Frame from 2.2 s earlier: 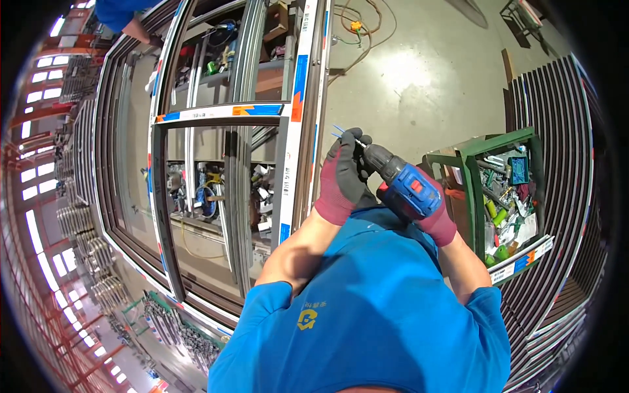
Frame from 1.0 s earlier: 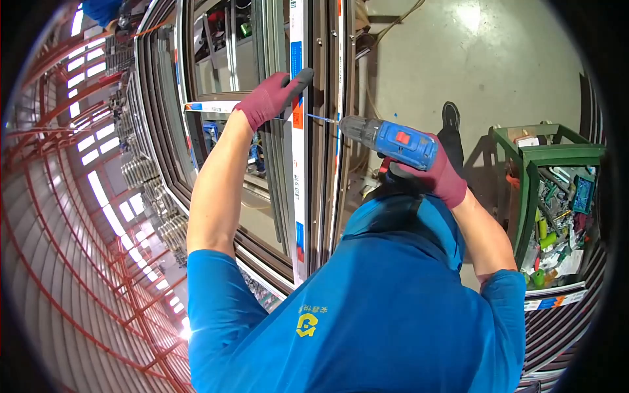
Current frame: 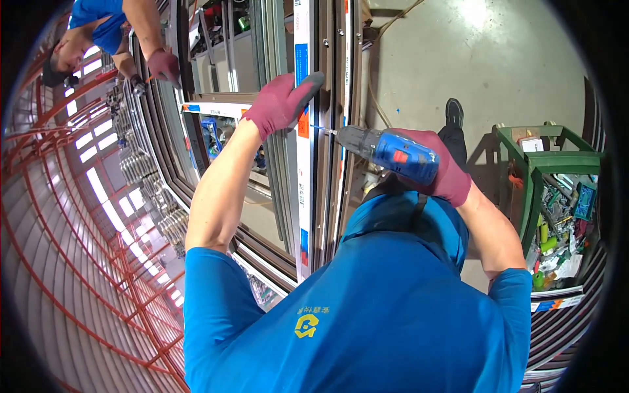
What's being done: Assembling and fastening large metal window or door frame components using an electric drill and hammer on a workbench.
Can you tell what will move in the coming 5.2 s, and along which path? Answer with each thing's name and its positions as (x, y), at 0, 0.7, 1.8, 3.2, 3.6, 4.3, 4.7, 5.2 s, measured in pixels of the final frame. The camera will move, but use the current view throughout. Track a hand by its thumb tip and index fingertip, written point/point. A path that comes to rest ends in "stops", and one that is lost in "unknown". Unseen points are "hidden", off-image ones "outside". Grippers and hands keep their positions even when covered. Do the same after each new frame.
blue cordless drill: (391, 152) (382, 150) (438, 161) (405, 185) (404, 184) (412, 149) (408, 139) (404, 139)
long blue screw: hidden hidden hidden (337, 135) (342, 131) (332, 116) (330, 115) (334, 119)
left hand: (300, 98)/(309, 80) (312, 104)/(303, 92) (299, 120)/(283, 86) (326, 134)/(334, 113) (333, 132)/(340, 111) (360, 125)/(349, 100) (347, 127)/(344, 106) (319, 81)/(305, 73)
right hand: (401, 174)/(383, 147) (390, 165)/(374, 130) (430, 188)/(431, 163) (401, 197)/(399, 169) (403, 192)/(402, 173) (409, 179)/(407, 153) (405, 166)/(403, 147) (406, 162)/(393, 134)

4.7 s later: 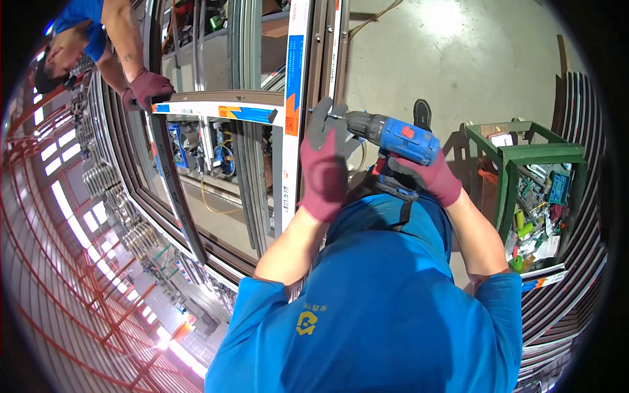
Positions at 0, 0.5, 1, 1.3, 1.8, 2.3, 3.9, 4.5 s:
blue cordless drill: (395, 138) (391, 137) (377, 137) (373, 138) (419, 148) (439, 143) (382, 145) (380, 147)
metal window frame with crossbar: (216, 110) (216, 110) (216, 110) (216, 110) (222, 117) (229, 141) (211, 119) (214, 113)
left hand: (339, 124)/(332, 104) (308, 77)/(290, 69) (307, 82)/(289, 74) (309, 80)/(291, 75) (302, 178)/(277, 152) (324, 203)/(296, 177) (296, 190)/(267, 164) (345, 139)/(327, 119)
right hand: (393, 164)/(390, 145) (394, 160)/(381, 132) (378, 151)/(365, 129) (378, 150)/(363, 123) (416, 171)/(414, 136) (429, 162)/(423, 132) (378, 170)/(372, 147) (373, 169)/(365, 141)

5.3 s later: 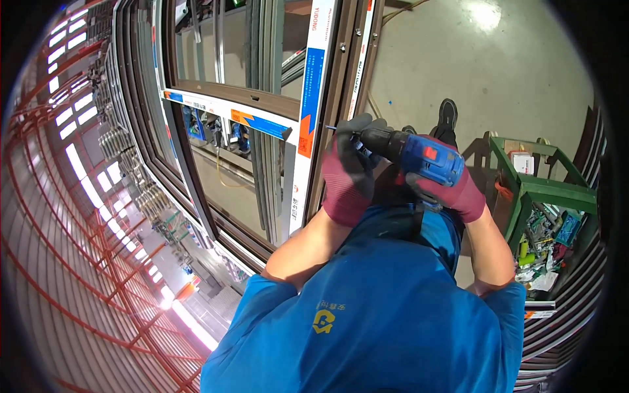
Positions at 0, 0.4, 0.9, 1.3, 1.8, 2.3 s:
blue cordless drill: (417, 155) (420, 160) (421, 161) (413, 162) (402, 155) (391, 164)
left hand: (365, 134)/(366, 119) (240, 149)/(250, 137) (252, 97)/(256, 98) (252, 100)/(257, 101) (250, 102)/(257, 104) (248, 94)/(254, 94)
right hand: (414, 186)/(403, 149) (422, 185)/(409, 154) (430, 175)/(409, 144) (418, 172)/(403, 145) (401, 177)/(394, 137) (394, 174)/(388, 143)

